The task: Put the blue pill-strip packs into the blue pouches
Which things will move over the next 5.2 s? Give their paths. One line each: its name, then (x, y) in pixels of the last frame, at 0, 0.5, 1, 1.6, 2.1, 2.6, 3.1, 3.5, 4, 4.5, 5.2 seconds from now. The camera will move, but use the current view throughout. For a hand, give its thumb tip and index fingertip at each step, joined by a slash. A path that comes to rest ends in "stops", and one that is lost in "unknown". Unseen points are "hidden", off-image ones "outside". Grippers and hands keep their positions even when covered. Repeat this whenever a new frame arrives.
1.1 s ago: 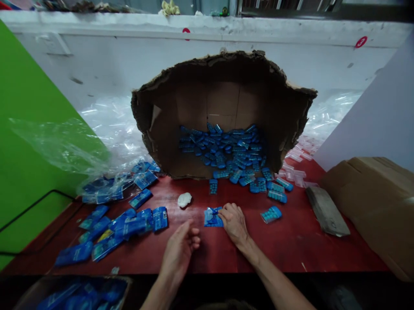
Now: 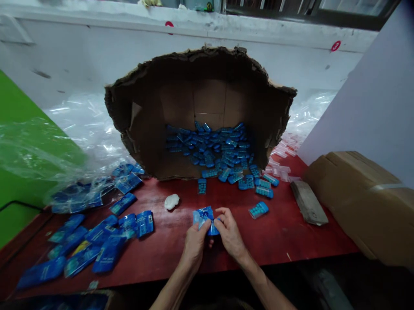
blue pouch: (208, 225) (210, 226) (209, 228) (208, 226) (210, 232) stops
blue pill-strip pack: (259, 209) (253, 210) (242, 221) (237, 226) (233, 239) (228, 239) (230, 239) (228, 237) (219, 234) (214, 232) (213, 233)
left hand: (211, 221)/(211, 226) (208, 222)/(209, 231) (203, 222)/(204, 233) (202, 222)/(204, 231) (203, 223)/(204, 234) (202, 224)/(203, 236) (203, 223)/(204, 235) (206, 225)/(205, 237) (208, 227)/(210, 229) (208, 226)/(213, 229) (211, 230)/(217, 232)
right hand: (216, 220)/(217, 214) (248, 214)/(243, 203) (242, 222)/(237, 211) (237, 221)/(232, 222) (232, 232)/(228, 234) (231, 235)/(225, 230) (232, 233)/(227, 230) (230, 232)/(226, 228) (223, 230)/(223, 228) (225, 232)/(220, 223) (221, 236)/(218, 223)

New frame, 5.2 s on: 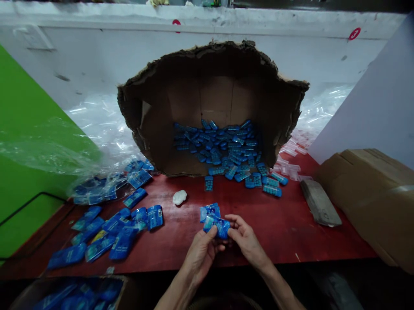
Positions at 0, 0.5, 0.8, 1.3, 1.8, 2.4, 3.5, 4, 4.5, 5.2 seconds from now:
blue pouch: (217, 226) (148, 217) (141, 219) stops
blue pill-strip pack: (219, 228) (149, 218) hidden hidden hidden hidden hidden hidden hidden hidden
blue pouch: (210, 212) (209, 213) (209, 213) (215, 218) (216, 220) (218, 224) (220, 229) (220, 225) (221, 227) (213, 224)
blue pill-strip pack: (272, 190) (272, 190) (272, 190) (272, 190) (269, 183) (247, 205) (247, 205) (247, 205) (247, 205) (237, 211)
blue pill-strip pack: (271, 182) (271, 182) (271, 182) (271, 182) (269, 177) (254, 194) stops
blue pill-strip pack: (279, 177) (279, 177) (279, 177) (279, 177) (277, 172) (260, 186) stops
left hand: (217, 225)/(224, 227) (155, 224)/(168, 217) (202, 222)/(200, 218) (216, 215)/(215, 222) (219, 218)/(214, 226) (219, 222)/(216, 227) (224, 226)/(222, 231) (223, 220)/(224, 227) (222, 223)/(223, 232) (211, 223)/(214, 234)
right hand: (227, 231)/(224, 219) (218, 214)/(215, 212) (218, 214)/(215, 217) (218, 217)/(218, 222) (266, 181)/(266, 178) (223, 217)/(221, 216) (222, 225)/(227, 233) (224, 219)/(225, 229) (228, 219)/(228, 234) (240, 218)/(237, 212)

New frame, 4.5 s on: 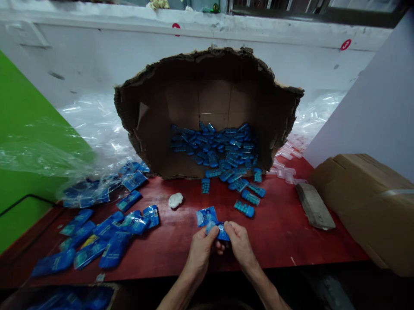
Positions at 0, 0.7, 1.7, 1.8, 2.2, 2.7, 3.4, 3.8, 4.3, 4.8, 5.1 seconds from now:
blue pouch: (218, 231) (210, 228) (210, 230) (210, 231) (209, 230) (209, 232) (210, 222) stops
blue pill-strip pack: (244, 208) (234, 215) (230, 234) (230, 235) (230, 234) (220, 237) (215, 223) (215, 220) stops
left hand: (219, 227)/(219, 236) (207, 227)/(210, 238) (206, 223)/(210, 234) (206, 224)/(210, 235) (206, 224)/(210, 234) (212, 227)/(218, 231) (215, 221)/(219, 220) (211, 217)/(215, 217) (212, 219)/(218, 220) (209, 216)/(215, 217) (211, 216)/(213, 220)
right hand: (225, 223)/(225, 238) (237, 221)/(234, 216) (236, 243)/(227, 233) (236, 243)/(227, 233) (235, 243)/(226, 232) (225, 241)/(220, 229) (220, 226)/(217, 215) (219, 225)/(218, 211) (218, 232)/(218, 205) (220, 226)/(221, 203) (219, 225)/(221, 205)

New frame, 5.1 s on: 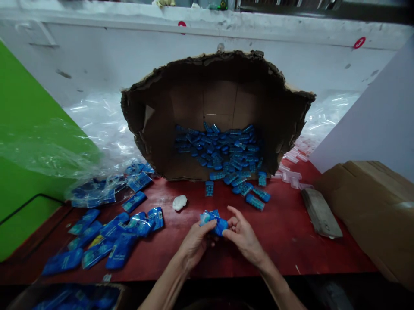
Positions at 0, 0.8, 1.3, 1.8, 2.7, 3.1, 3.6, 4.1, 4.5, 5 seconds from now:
left hand: (215, 221)/(217, 225) (216, 219)/(219, 220) (215, 219)/(219, 228) (216, 224)/(219, 226) (213, 223)/(217, 227) (220, 228)/(224, 230) (219, 230)/(225, 236) (223, 232)/(227, 231) (222, 234)/(224, 232) (219, 237)/(221, 234)
right hand: (223, 231)/(225, 210) (225, 226)/(223, 215) (224, 230)/(223, 215) (223, 236)/(221, 221) (223, 228)/(221, 217) (221, 236)/(222, 214) (221, 242)/(223, 215) (223, 243)/(224, 215) (223, 239)/(222, 228) (219, 245)/(217, 230)

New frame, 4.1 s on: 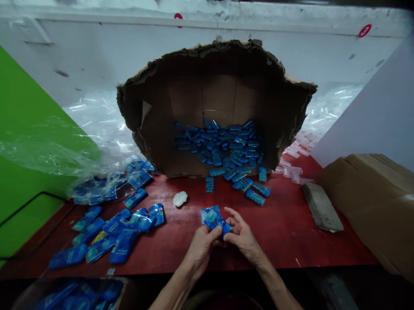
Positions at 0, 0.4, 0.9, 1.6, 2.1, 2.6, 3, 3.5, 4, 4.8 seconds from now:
blue pouch: (217, 224) (217, 223) (214, 226) (146, 202) stops
blue pill-strip pack: (256, 197) (256, 197) (256, 197) (256, 197) (256, 197) (256, 197) (252, 196) (235, 207) (231, 212) (219, 222)
left hand: (222, 226)/(227, 226) (222, 229)/(224, 227) (219, 232)/(221, 229) (183, 221)/(179, 217) (213, 218)/(213, 222) (218, 208)/(219, 212) (213, 210)/(214, 219) (209, 214)/(212, 222) (209, 214)/(212, 221) (211, 215)/(214, 217)
right hand: (223, 237)/(224, 210) (223, 234)/(222, 223) (219, 239)/(218, 225) (217, 211)/(215, 215) (217, 213)/(217, 217) (220, 205)/(224, 215) (247, 200)/(247, 191) (241, 202)/(237, 193) (237, 217)/(239, 201) (223, 236)/(227, 219)

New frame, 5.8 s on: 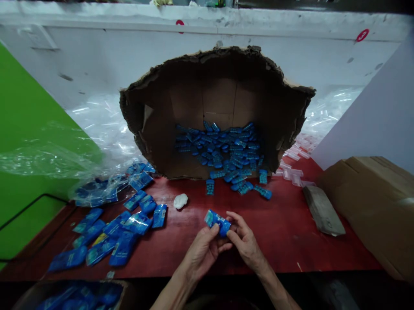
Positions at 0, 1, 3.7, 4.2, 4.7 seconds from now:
filled blue pouch: (124, 248) (114, 257) hidden hidden hidden
blue pouch: (138, 223) (129, 231) hidden hidden hidden
blue pouch: (148, 204) (140, 208) hidden hidden hidden
bunch of filled blue pouches: (102, 239) (86, 244) hidden hidden hidden
left hand: (220, 225)/(227, 224) (125, 217)/(128, 207) (83, 248)/(97, 239) (129, 177)/(128, 179) (131, 178)/(131, 182)
right hand: (229, 232)/(227, 214) (138, 246)/(137, 220) unknown

